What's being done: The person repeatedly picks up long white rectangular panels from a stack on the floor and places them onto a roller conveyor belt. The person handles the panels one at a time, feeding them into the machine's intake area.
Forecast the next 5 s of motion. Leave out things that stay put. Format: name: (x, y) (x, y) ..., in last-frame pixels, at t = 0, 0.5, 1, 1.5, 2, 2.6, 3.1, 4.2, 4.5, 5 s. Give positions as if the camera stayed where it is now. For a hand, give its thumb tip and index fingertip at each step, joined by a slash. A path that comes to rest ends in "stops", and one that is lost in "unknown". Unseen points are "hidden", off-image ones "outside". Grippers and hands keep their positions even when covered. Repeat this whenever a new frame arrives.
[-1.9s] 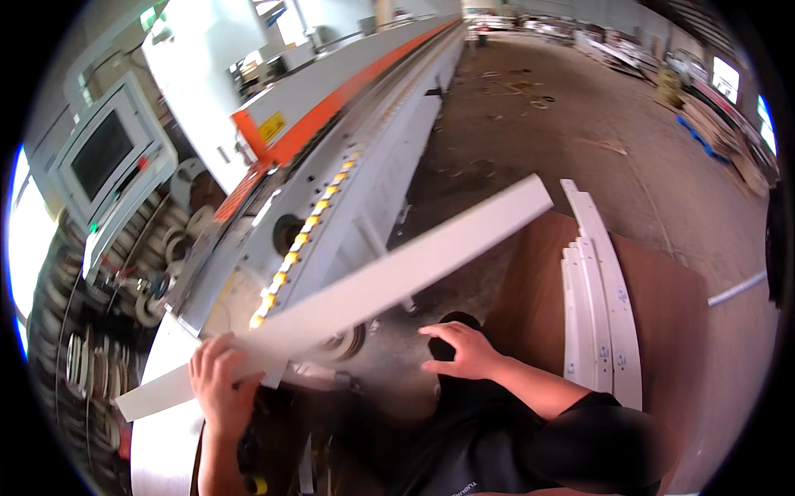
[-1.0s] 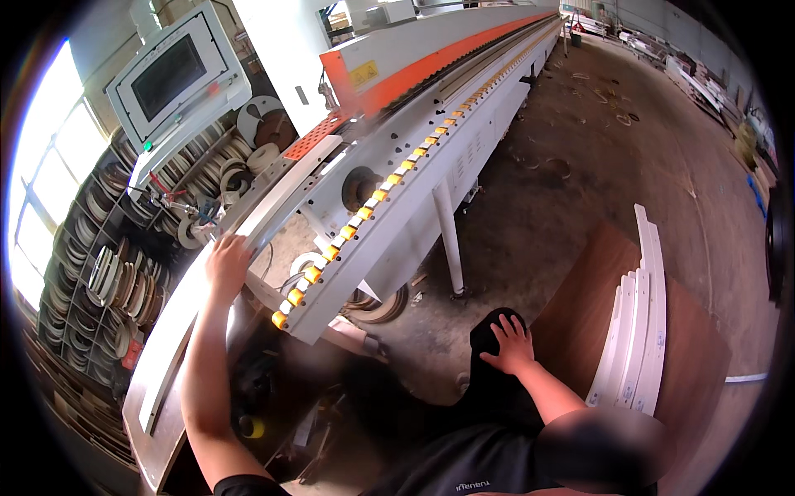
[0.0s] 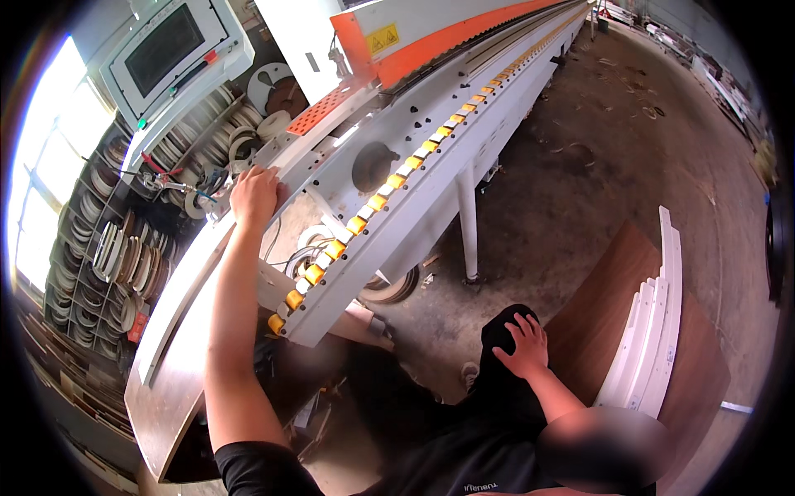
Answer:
long white panel: (244, 198) (246, 200) (249, 196) (269, 177) (284, 161) (305, 143) (325, 127) hidden hidden hidden
long white panel: (653, 346) (653, 346) (653, 346) (653, 346) (653, 346) (653, 346) (653, 346) (646, 389) (739, 261) hidden
left hand: (273, 181)/(275, 172) (274, 181)/(277, 170) (279, 175)/(280, 172) (277, 178)/(273, 177) (256, 198)/(250, 201) (227, 233)/(226, 234) (253, 196)/(250, 190) (245, 191)/(247, 182) stops
right hand: (496, 351)/(509, 325) (497, 352)/(509, 325) (498, 351)/(510, 325) (499, 350)/(510, 325) (503, 348)/(514, 324) (501, 349)/(510, 328) (507, 349)/(516, 331) (626, 398)/(645, 395) (697, 364)/(723, 359) unknown

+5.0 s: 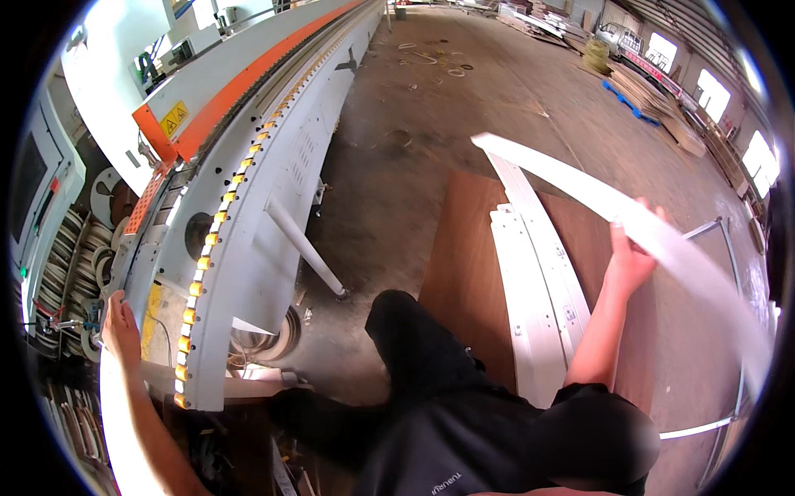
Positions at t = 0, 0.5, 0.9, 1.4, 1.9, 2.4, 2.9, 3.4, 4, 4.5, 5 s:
long white panel: (646, 229) (495, 222) hidden (165, 317) (121, 347) (116, 342) (111, 324) (117, 300) (118, 309) (122, 293) (128, 278)
left hand: (122, 302)/(119, 292) (205, 296)/(200, 275) (358, 370)/(373, 346) (166, 391)/(152, 368) (128, 383)/(120, 371) (129, 342)/(125, 343) (123, 332)/(122, 332) (129, 299)/(125, 303) (134, 282)/(132, 286) (142, 271)/(138, 272) (123, 333)/(124, 334)
right hand: (616, 223)/(653, 205) (535, 281)/(564, 234) (409, 374)/(407, 298) (387, 351)/(380, 314) (391, 354)/(385, 330) (395, 348)/(391, 332) (390, 346)/(387, 333) (387, 351)/(384, 339) (389, 347)/(388, 336) (392, 349)/(390, 339) (395, 344)/(395, 333)

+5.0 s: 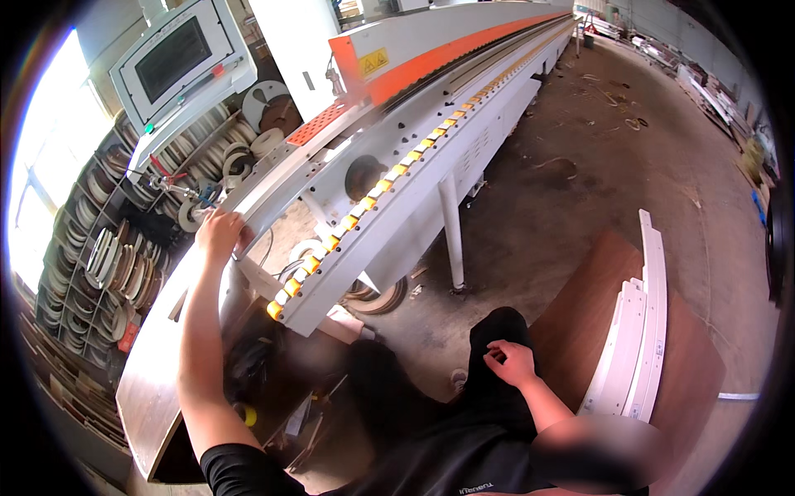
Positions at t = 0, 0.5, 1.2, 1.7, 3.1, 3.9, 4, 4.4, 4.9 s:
long white panel: (276, 181) (282, 174) (311, 142) hidden hidden hidden hidden hidden hidden
extra-long white panel with drilled holes: (656, 319) (656, 319) (656, 319) (647, 370) (674, 359) (418, 341) (415, 359) (334, 299) (213, 264)
left hand: (240, 223)/(240, 225) (215, 250)/(213, 252) (247, 197)/(245, 190) (244, 203)/(241, 199) (254, 210)/(253, 206) (451, 379)/(471, 364) (444, 385)/(457, 373) (299, 334)/(300, 311) (207, 284)/(207, 272)
right hand: (488, 358)/(493, 348) (480, 359)/(484, 349) (500, 356)/(504, 350) (630, 417)/(649, 424) (652, 417)/(665, 416) (559, 366)/(571, 343) (526, 369)/(533, 342) (487, 345)/(503, 315) (488, 360)/(495, 340)

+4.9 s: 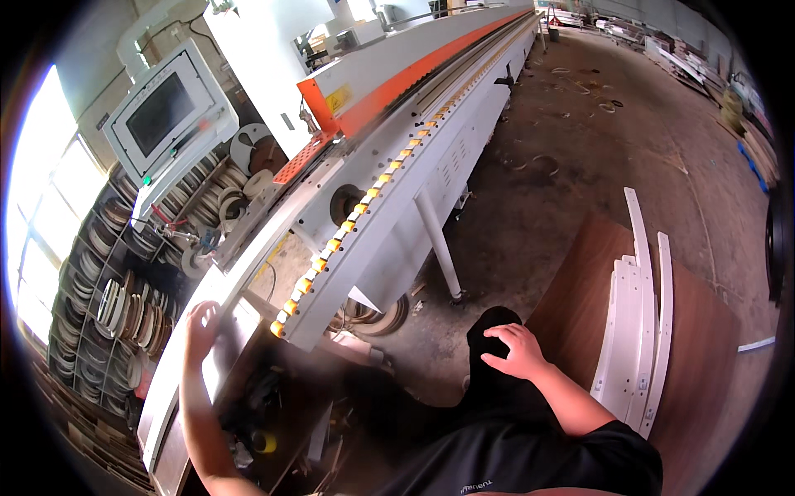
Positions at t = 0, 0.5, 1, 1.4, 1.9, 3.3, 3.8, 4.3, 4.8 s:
extra-long white panel with drilled holes: (219, 298) (218, 278) (210, 297) (201, 308) (120, 224) (205, 314) (202, 310) (222, 268) (248, 234)
left hand: (215, 317)/(214, 306) (249, 263)/(247, 258) (258, 259)/(238, 258) (258, 263)/(238, 254) (136, 245)/(121, 229) (158, 429)/(161, 437) (226, 304)/(221, 290) (254, 243)/(253, 238) (275, 214)/(273, 212)

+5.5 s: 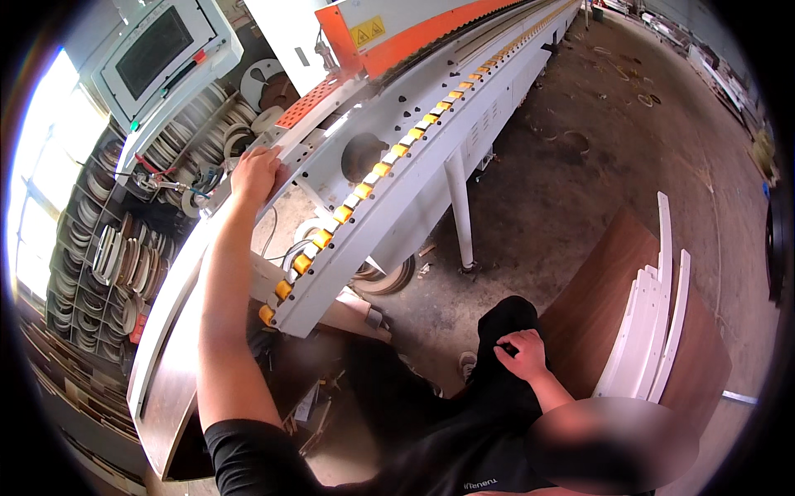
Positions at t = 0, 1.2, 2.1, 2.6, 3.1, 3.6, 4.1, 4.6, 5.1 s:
extra-long white panel with drilled holes: (236, 192) (239, 192) (251, 188) (277, 154) (303, 132) (353, 90) hidden hidden hidden
long narrow white panel: (674, 335) (674, 335) (674, 335) (674, 335) (674, 335) (674, 335) (674, 335) (663, 377) (706, 318)
left hand: (273, 162)/(278, 150) (265, 173)/(246, 163) (236, 213)/(210, 208) (237, 215)/(210, 206) (236, 214)/(212, 207) (229, 213)/(216, 203) (210, 215)/(201, 204) (215, 206)/(207, 196) (214, 219)/(205, 209)
right hand: (496, 349)/(500, 345) (501, 343)/(505, 339) (498, 342)/(502, 340) (498, 342)/(502, 340) (499, 341)/(504, 339) (496, 341)/(500, 339) (573, 347)/(576, 346) (631, 427)/(638, 431) (686, 409)/(702, 406)

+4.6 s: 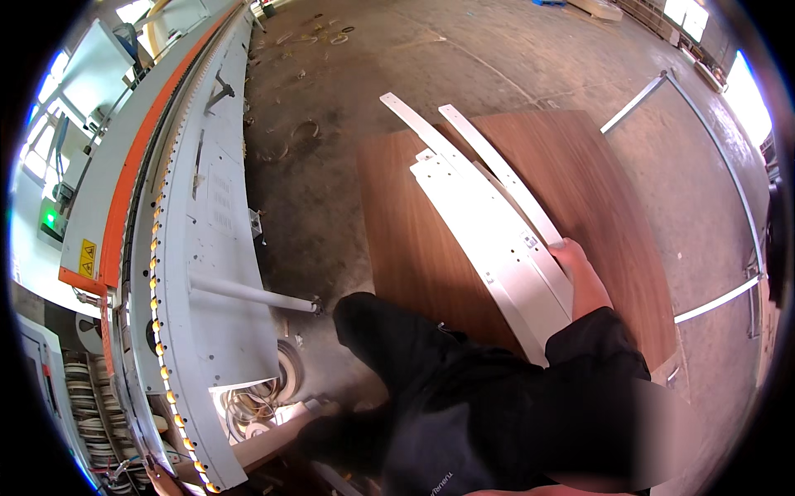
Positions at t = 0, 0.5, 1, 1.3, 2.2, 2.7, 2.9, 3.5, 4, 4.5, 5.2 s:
long narrow white panel: (522, 195) (490, 129) (495, 22) (553, 162) (237, 474) (152, 445) (164, 483) (150, 469) (137, 441) (134, 435) (125, 402)
left hand: (152, 463)/(144, 462) (161, 471)/(152, 471) (161, 469)/(149, 465) (163, 469)/(151, 465) (296, 423)/(289, 402) (198, 495)/(178, 487) outside (160, 455)/(155, 450) (142, 428)/(140, 426) (137, 408)/(131, 403) (139, 418)/(131, 420)
right hand: (547, 247)/(560, 239) (564, 190)/(575, 170) (449, 131)/(474, 105) (449, 142)/(472, 118) (372, 429)/(273, 350) (362, 372)/(335, 342) (366, 368)/(344, 345) (367, 356)/(358, 345) (363, 361)/(357, 352) (364, 359)/(358, 350) (364, 353)/(360, 345)

